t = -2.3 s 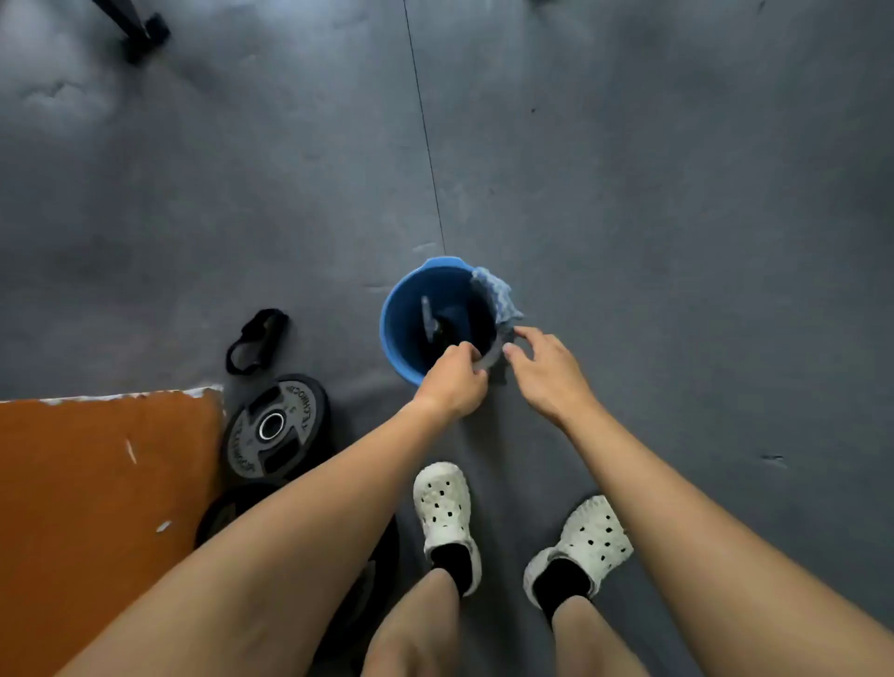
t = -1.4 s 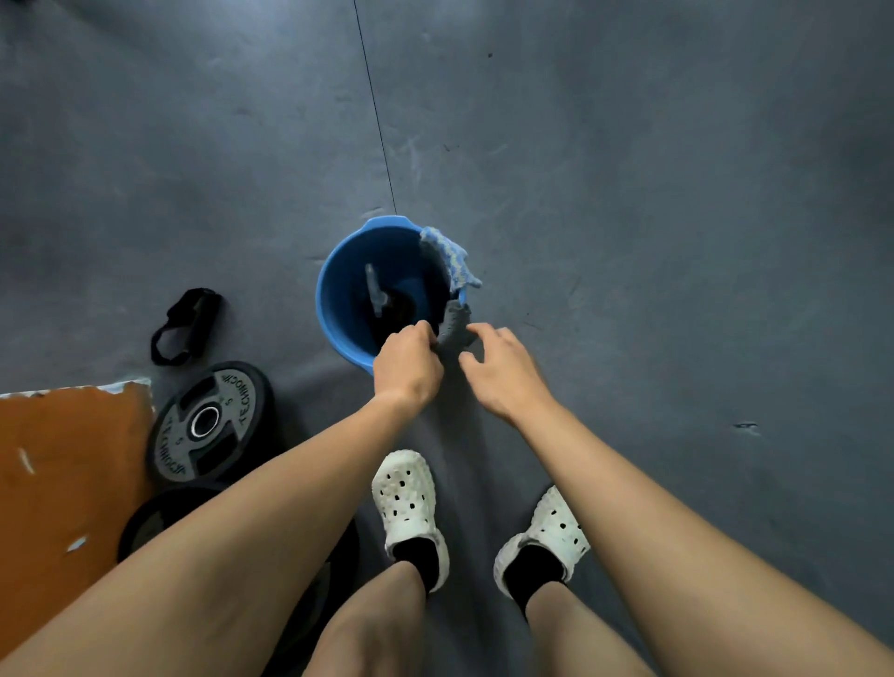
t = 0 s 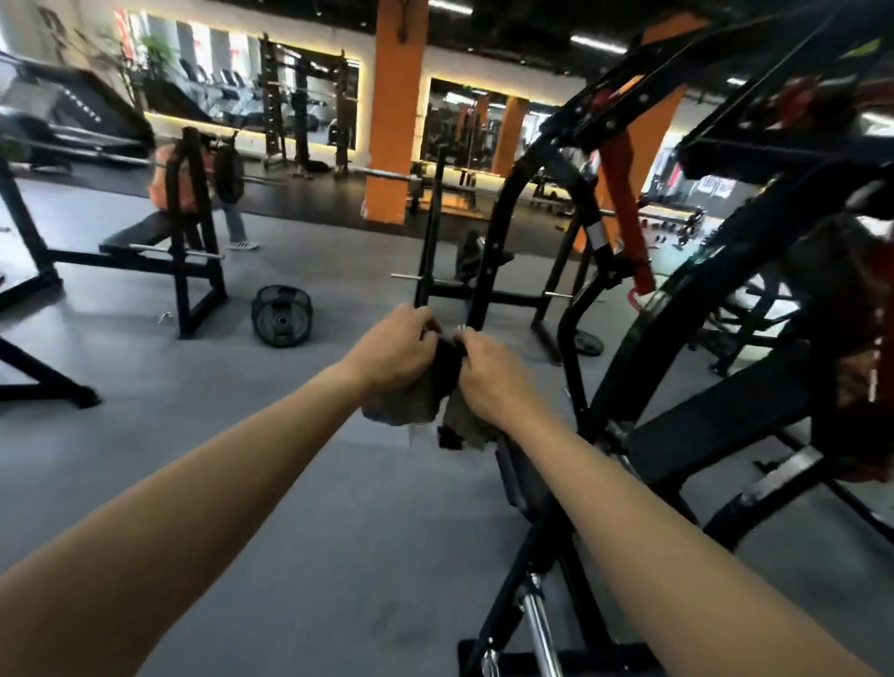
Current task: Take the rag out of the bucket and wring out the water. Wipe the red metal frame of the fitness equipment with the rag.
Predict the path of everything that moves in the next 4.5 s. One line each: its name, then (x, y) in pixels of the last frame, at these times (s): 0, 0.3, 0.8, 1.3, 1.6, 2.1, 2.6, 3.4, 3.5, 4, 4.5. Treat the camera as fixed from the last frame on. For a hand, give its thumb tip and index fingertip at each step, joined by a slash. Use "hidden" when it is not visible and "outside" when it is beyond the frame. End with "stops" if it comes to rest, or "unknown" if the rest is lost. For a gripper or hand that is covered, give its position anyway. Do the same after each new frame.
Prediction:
dark gray rag: (430, 391) (581, 357) (774, 436) outside outside outside outside outside outside outside outside
left hand: (435, 328)/(439, 339) (603, 299)/(593, 306) (836, 386)/(785, 402) outside outside outside outside/(886, 397) outside/(893, 401) outside/(885, 402) outside outside
right hand: (469, 353)/(459, 354) (604, 319)/(601, 323) (820, 401)/(814, 398) outside outside outside outside outside outside outside outside

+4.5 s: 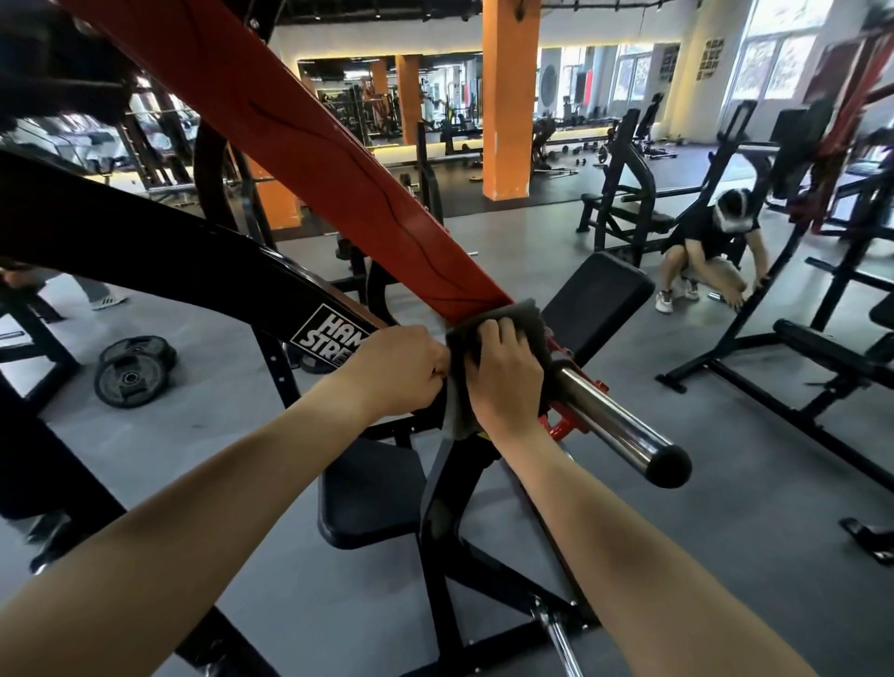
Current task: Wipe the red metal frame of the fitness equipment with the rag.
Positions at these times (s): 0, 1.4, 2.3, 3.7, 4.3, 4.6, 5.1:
dark gray rag: (482, 356) (489, 320) (472, 316) (456, 325) (457, 353) (437, 326) (439, 328)
left hand: (439, 371)/(442, 378) (440, 366)/(427, 374) (437, 369)/(427, 381) (419, 350)/(412, 365) (397, 330)/(379, 347) stops
right hand: (474, 343)/(485, 339) (481, 313)/(485, 305) (478, 303)/(476, 292) (454, 311)/(461, 300) (463, 313)/(474, 311) (427, 311)/(436, 302) (440, 312)/(457, 302)

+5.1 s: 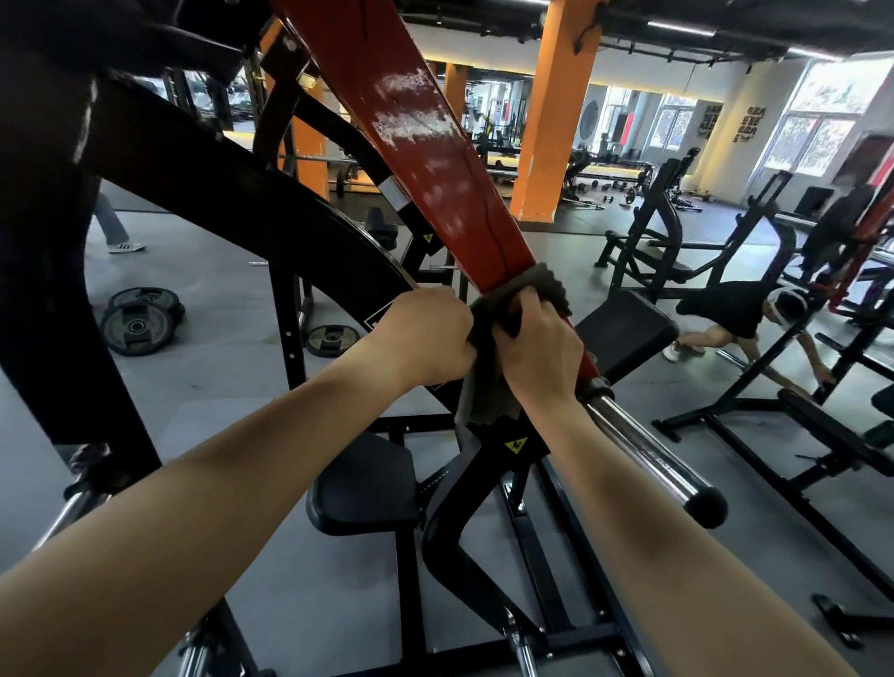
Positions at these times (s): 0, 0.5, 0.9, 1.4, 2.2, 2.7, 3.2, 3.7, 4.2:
dark gray rag: (500, 335) (511, 329) (513, 313) (530, 315) (553, 326) (556, 341) (549, 350) (543, 318) (531, 326)
left hand: (467, 336)/(446, 345) (469, 335)/(446, 344) (471, 332)/(446, 342) (469, 333)/(445, 339) (478, 330)/(460, 335) (514, 331)/(487, 346) (533, 318)/(521, 325) (517, 324)/(515, 334) (486, 299)/(483, 313)
right hand: (504, 320)/(522, 313) (491, 321)/(528, 310) (497, 312)/(521, 305) (548, 304)/(551, 295) (546, 251)/(524, 277) (546, 261)/(520, 290) (563, 293)/(540, 307) (551, 297)/(542, 278) (533, 296)/(547, 283)

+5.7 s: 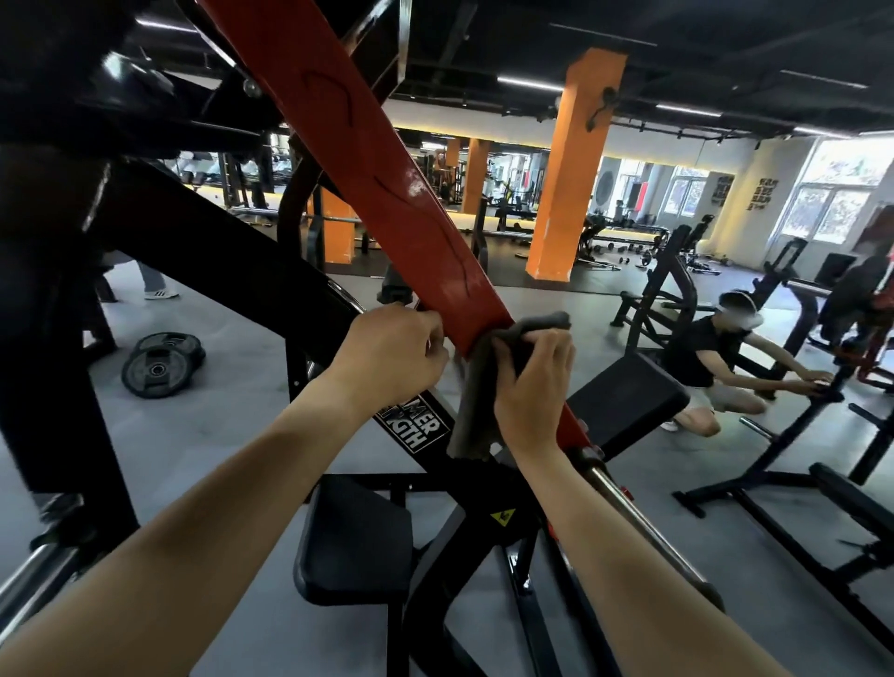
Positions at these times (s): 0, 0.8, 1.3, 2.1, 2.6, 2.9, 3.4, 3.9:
dark gray rag: (496, 377) (464, 380) (472, 360) (459, 322) (469, 340) (494, 349) (514, 340) (474, 345)
left hand: (443, 342)/(437, 347) (410, 337)/(406, 345) (410, 353)/(405, 360) (415, 353)/(405, 356) (436, 342)/(428, 348) (451, 342)/(445, 351) (458, 327)/(452, 337) (441, 332)/(443, 335)
right hand: (501, 343)/(519, 347) (457, 348)/(482, 344) (458, 356)/(475, 352) (455, 306)/(471, 290) (490, 276)/(471, 292) (482, 258)/(474, 288) (488, 272)/(474, 298) (489, 249)/(469, 271)

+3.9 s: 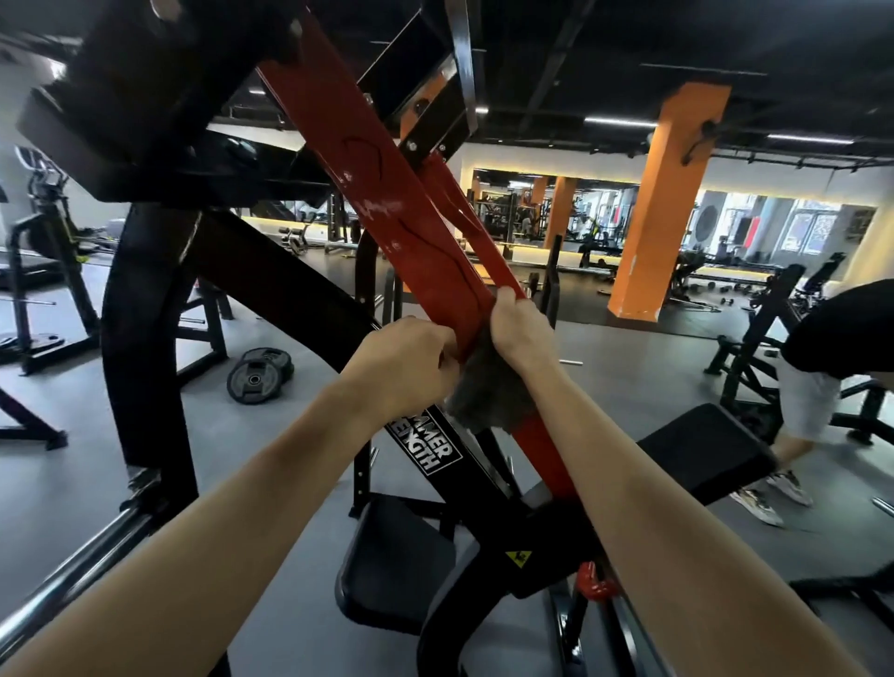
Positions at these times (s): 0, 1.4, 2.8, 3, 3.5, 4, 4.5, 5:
dark gray rag: (492, 377) (469, 364) (447, 313) (445, 314) (457, 317) (449, 325) (435, 298) (429, 277)
left hand: (449, 360)/(451, 363) (404, 303)/(394, 309) (402, 305)/(392, 309) (401, 306)/(393, 308) (398, 310)/(386, 316) (397, 311)/(387, 320) (393, 290)/(385, 304) (356, 252)/(362, 253)
right hand: (507, 285)/(493, 306) (503, 320)/(508, 314) (444, 299)/(462, 267) (436, 317)/(446, 284) (440, 326)/(449, 288) (447, 316)/(465, 279) (416, 322)/(423, 277) (399, 290)/(413, 239)

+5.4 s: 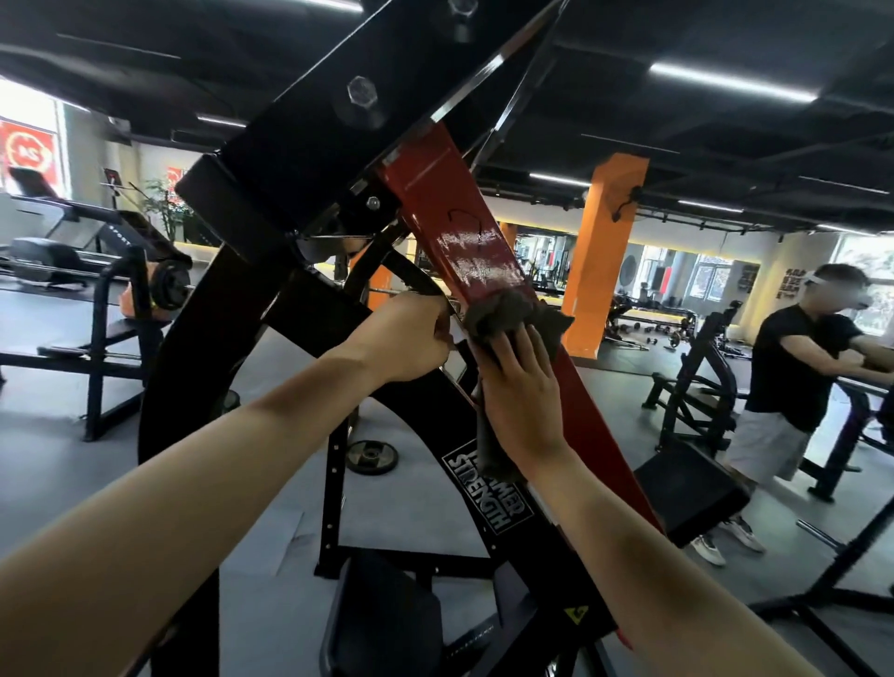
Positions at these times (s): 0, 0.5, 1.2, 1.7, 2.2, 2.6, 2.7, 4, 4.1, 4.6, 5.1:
dark gray rag: (508, 342) (504, 324) (491, 333) (487, 302) (490, 297) (497, 327) (500, 336) (501, 284) (494, 285) (475, 298) (467, 301)
left hand: (440, 334)/(434, 336) (442, 326)/(436, 330) (456, 291)/(451, 313) (479, 274)/(475, 305) (468, 328)/(432, 310) (458, 310)/(437, 302) (464, 308)/(449, 320) (483, 287)/(488, 332) (473, 284)/(491, 321) (443, 280)/(442, 271) (421, 274)/(433, 275)
right hand: (486, 363)/(477, 320) (489, 348)/(470, 304) (507, 305)/(525, 262) (507, 224)/(485, 250) (516, 229)/(480, 275) (521, 262)/(494, 280) (521, 278)/(504, 287) (487, 304)/(490, 256) (478, 304)/(481, 254) (465, 312)/(470, 256) (458, 301)/(456, 249)

